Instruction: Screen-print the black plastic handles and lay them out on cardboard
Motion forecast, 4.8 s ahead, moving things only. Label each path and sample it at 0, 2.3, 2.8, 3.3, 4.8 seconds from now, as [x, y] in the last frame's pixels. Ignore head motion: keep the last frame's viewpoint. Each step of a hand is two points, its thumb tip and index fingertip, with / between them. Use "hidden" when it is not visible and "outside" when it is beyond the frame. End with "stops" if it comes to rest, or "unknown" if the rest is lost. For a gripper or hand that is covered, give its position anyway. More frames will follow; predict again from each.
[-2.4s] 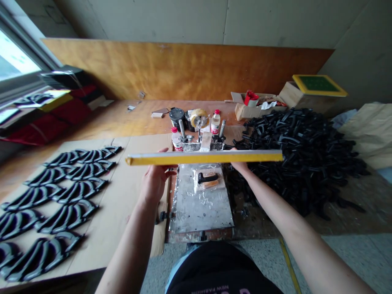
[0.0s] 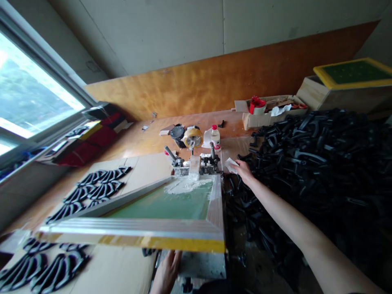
white wiping cloth: [232, 165] hidden [209, 240] [202, 237] [196, 244]

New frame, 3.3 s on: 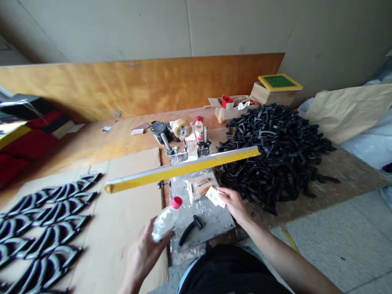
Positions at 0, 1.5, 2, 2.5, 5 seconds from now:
clear bottle with red cap: hidden [138, 194] [160, 155] stops
white wiping cloth: [215, 197] [212, 201] [204, 206] [197, 211] hidden
right hand: [218, 194]/[214, 188] [214, 198]/[212, 194] [215, 203]/[213, 204] [205, 213]/[194, 211] [241, 161]/[239, 159]

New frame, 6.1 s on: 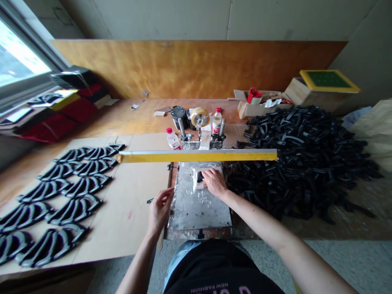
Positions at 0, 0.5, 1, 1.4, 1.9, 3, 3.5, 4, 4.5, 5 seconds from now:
yellow-edged screen printing frame: [199, 154] [201, 188] [202, 194] [202, 193] [203, 195] [194, 155] [202, 155] [203, 174] [204, 192] [204, 195]
small ink-covered squeegee: [205, 140] [205, 140] [205, 159] [204, 179] [201, 153] [205, 140] [205, 140] [205, 140] [202, 180] [198, 153]
black plastic handle: [202, 176] hidden hidden hidden hidden [140, 210] stops
black plastic handle: hidden hidden hidden hidden hidden [234, 175] [205, 176] hidden hidden hidden
left hand: [173, 193]/[174, 189] [156, 172]/[169, 173] [175, 190]/[175, 184] [175, 189]/[175, 184] [171, 185]/[171, 180] [145, 210]/[144, 219] [153, 158]/[161, 164] unknown

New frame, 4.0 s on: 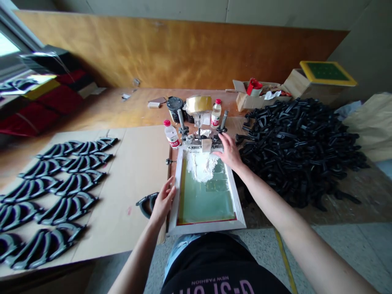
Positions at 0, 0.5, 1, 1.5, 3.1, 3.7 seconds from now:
yellow-edged screen printing frame: [205, 169] [205, 187] [206, 190] [205, 151] [207, 186] [205, 187]
small ink-covered squeegee: [206, 147] [206, 175] [203, 147] [207, 137] [207, 137] [206, 157]
black plastic handle: hidden hidden hidden [208, 171] [133, 211] [133, 211]
right hand: [219, 150]/[220, 139] [209, 174]/[207, 176] [204, 153]/[200, 143] [214, 171]/[214, 166] [230, 158]/[230, 158] [211, 156]/[210, 155]

